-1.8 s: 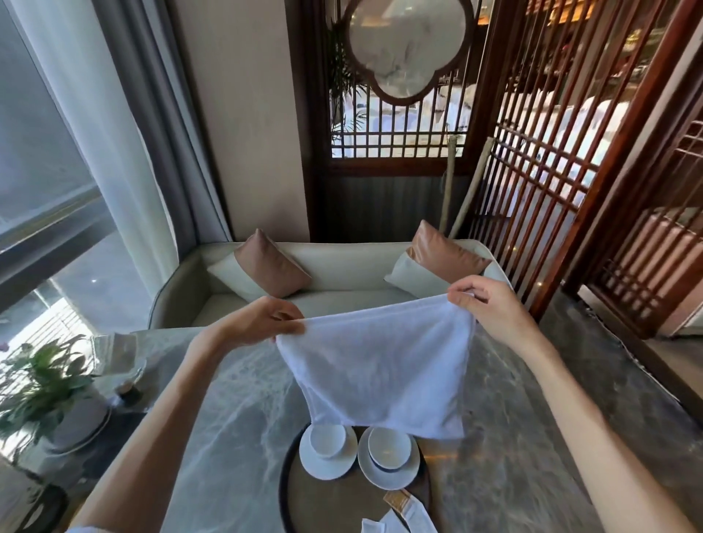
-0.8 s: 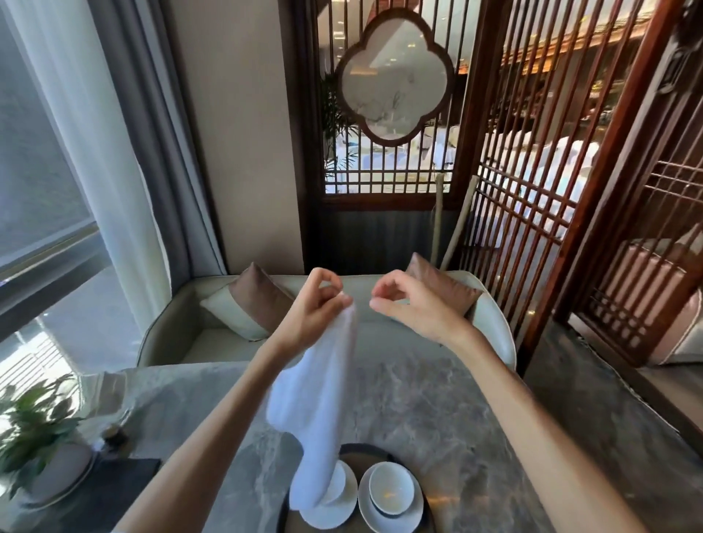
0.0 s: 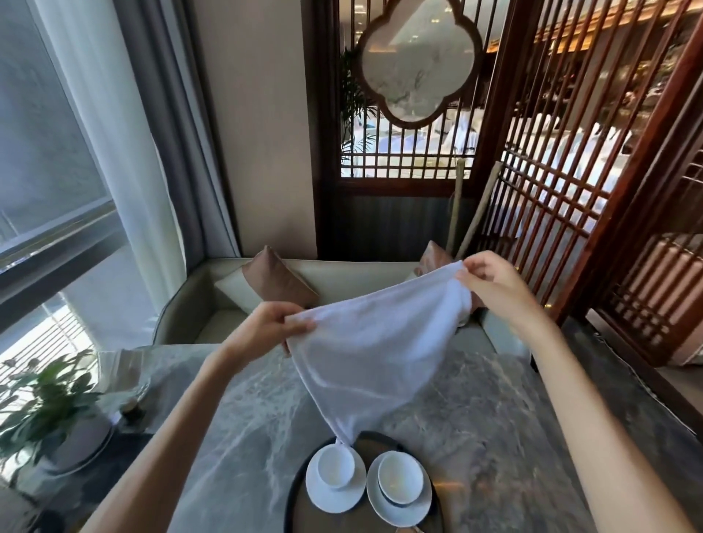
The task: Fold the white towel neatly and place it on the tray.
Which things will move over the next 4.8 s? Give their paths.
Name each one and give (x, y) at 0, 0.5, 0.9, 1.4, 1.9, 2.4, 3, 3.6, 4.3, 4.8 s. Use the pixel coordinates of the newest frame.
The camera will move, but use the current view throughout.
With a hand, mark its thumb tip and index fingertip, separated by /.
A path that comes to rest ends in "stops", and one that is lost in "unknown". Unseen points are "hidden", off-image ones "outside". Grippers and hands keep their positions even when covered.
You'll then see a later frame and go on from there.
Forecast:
white towel: (373, 346) (390, 379) (392, 349) (355, 378) (380, 327) (401, 324) (416, 313) (400, 346) (414, 324) (415, 322)
left hand: (317, 321)/(308, 336) (379, 299)/(388, 304) (372, 305)/(382, 302) (369, 295)/(371, 273) (340, 347)/(346, 344) (318, 313)/(326, 324) (337, 296)/(340, 278) (396, 298)/(386, 274) (367, 314)/(360, 314) (366, 332)/(364, 327)
right hand: (457, 271)/(457, 267) (385, 294)/(387, 294) (392, 301)/(376, 288) (374, 295)/(370, 273) (404, 262)/(400, 258) (487, 275)/(482, 267) (508, 280)/(500, 271) (409, 314)/(406, 308) (440, 287)/(433, 287) (447, 288)/(436, 287)

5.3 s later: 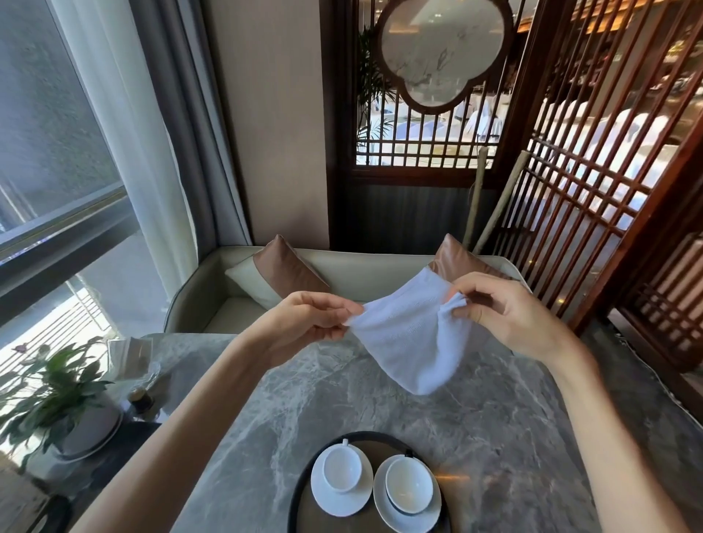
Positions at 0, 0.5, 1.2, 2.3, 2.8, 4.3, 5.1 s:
white towel: (413, 333) (405, 359) (414, 307) (406, 342) (399, 335) (406, 323) (397, 302)
left hand: (350, 320)/(361, 315) (402, 309)/(403, 290) (324, 276)/(323, 281) (402, 296)/(406, 300) (393, 325)/(429, 297) (376, 279)/(368, 267) (344, 241)/(366, 251)
right hand: (451, 306)/(442, 304) (422, 313)/(412, 311) (516, 292)/(505, 284) (416, 292)/(401, 295) (400, 292)/(390, 294) (454, 286)/(462, 277) (446, 283)/(433, 273)

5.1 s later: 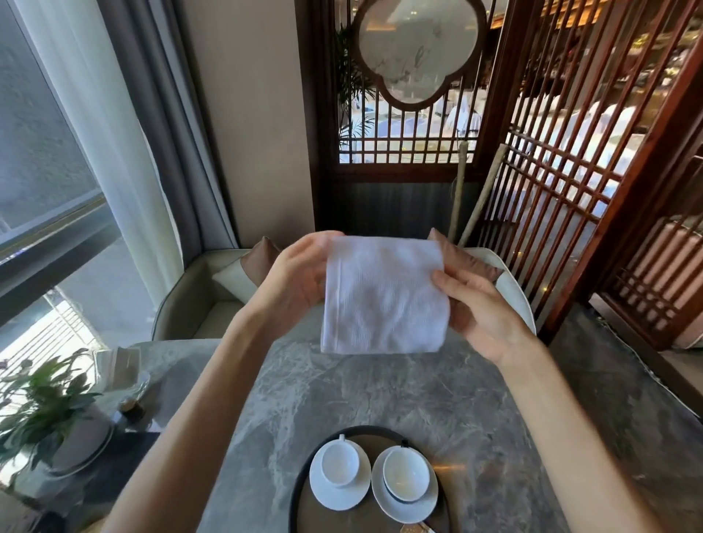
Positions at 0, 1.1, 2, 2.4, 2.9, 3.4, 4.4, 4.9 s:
white towel: (384, 295) (399, 328) (403, 286) (400, 270) (385, 318) (373, 328) (361, 347) (337, 509)
left hand: (330, 237)/(353, 246) (355, 313)/(372, 317) (327, 272)/(356, 271) (324, 265)/(338, 267) (350, 306)/(350, 291) (342, 322)/(346, 306) (329, 365)/(335, 335) (301, 513)/(300, 492)
right hand: (431, 273)/(418, 265) (431, 307)/(417, 311) (459, 261)/(447, 257) (446, 244)/(449, 260) (432, 273)/(405, 270) (400, 325)/(397, 290) (391, 362)/(381, 335) (359, 519)/(362, 507)

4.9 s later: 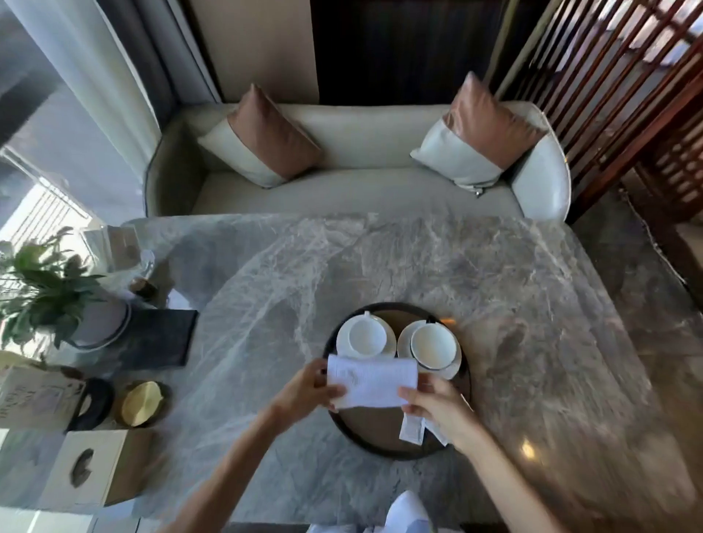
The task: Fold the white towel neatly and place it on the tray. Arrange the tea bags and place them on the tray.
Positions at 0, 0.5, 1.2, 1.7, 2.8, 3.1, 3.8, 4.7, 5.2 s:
white towel: (372, 381) (371, 404) (372, 407) (371, 408) (373, 406) (367, 405) stops
bunch of orange and white tea bags: (426, 428) (426, 428) (426, 428) (426, 428) (426, 428) (426, 428) (441, 410) (473, 414) (484, 403)
left hand: (342, 390)/(337, 370) (343, 407)/(343, 404) (351, 407)/(340, 377) (363, 416)/(358, 390) (367, 417)/(361, 409) (410, 412)/(411, 418) (441, 443)/(436, 410) (428, 432)/(432, 420) (466, 423)/(455, 410)
right hand: (399, 393)/(400, 382) (390, 413)/(396, 411) (390, 413)/(410, 382) (382, 418)/(398, 393) (414, 406)/(411, 404) (484, 407)/(483, 409) (448, 397)/(442, 388) (474, 406)/(471, 396) (489, 387)/(493, 378)

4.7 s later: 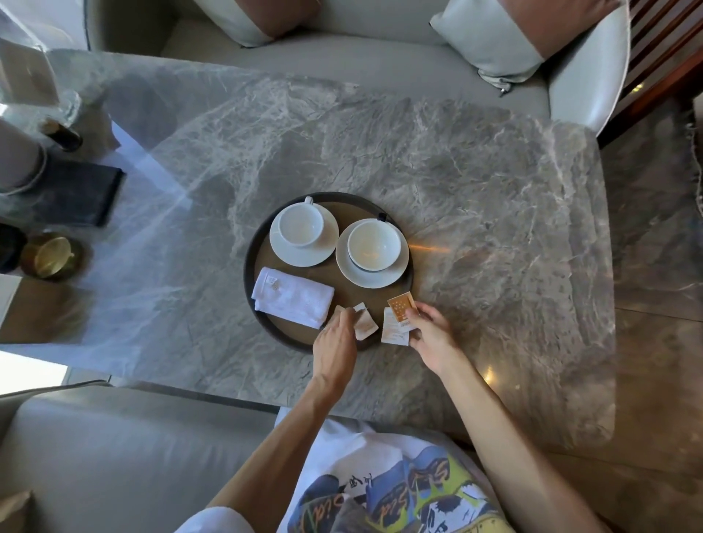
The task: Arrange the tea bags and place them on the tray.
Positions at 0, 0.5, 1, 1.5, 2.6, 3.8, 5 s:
bunch of orange and white tea bags: (393, 320) (401, 308) (388, 325) (376, 325) (355, 330) (369, 329) (309, 336)
left hand: (344, 331)/(351, 320) (383, 328)/(377, 313) (380, 305)/(402, 321) (367, 319)/(373, 302) (358, 335)/(352, 323) (364, 327)/(361, 302) (306, 327)/(305, 313)
right hand: (404, 314)/(407, 306) (421, 296)/(429, 287) (405, 337)/(398, 338) (384, 320)/(393, 323) (365, 333)/(370, 332) (406, 319)/(412, 317) (347, 321)/(356, 311)

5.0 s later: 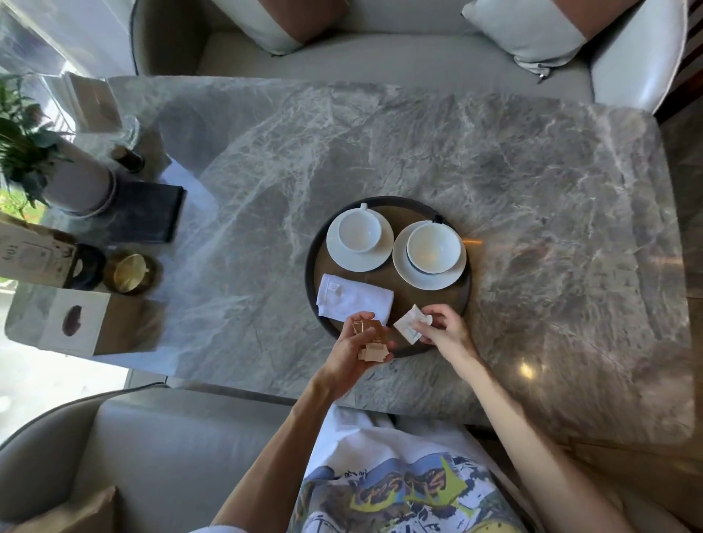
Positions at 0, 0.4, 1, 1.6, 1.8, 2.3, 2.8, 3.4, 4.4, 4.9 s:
bunch of orange and white tea bags: (379, 341) (437, 342) (493, 326) (511, 329) (513, 328) (505, 325) (467, 326) (423, 314) stops
left hand: (377, 332)/(374, 319) (427, 310)/(449, 325) (498, 325)/(492, 306) (496, 335)/(502, 315) (511, 337)/(506, 311) (499, 333)/(499, 309) (450, 321)/(453, 315) (416, 318)/(417, 313) (412, 316)/(418, 317) (401, 299)/(405, 299)
right hand: (413, 325)/(420, 314) (454, 327)/(456, 328) (495, 333)/(488, 327) (520, 339)/(523, 315) (520, 338)/(534, 312) (515, 334)/(518, 311) (478, 338)/(479, 319) (433, 319)/(437, 306) (437, 324)/(442, 309) (453, 322)/(454, 307)

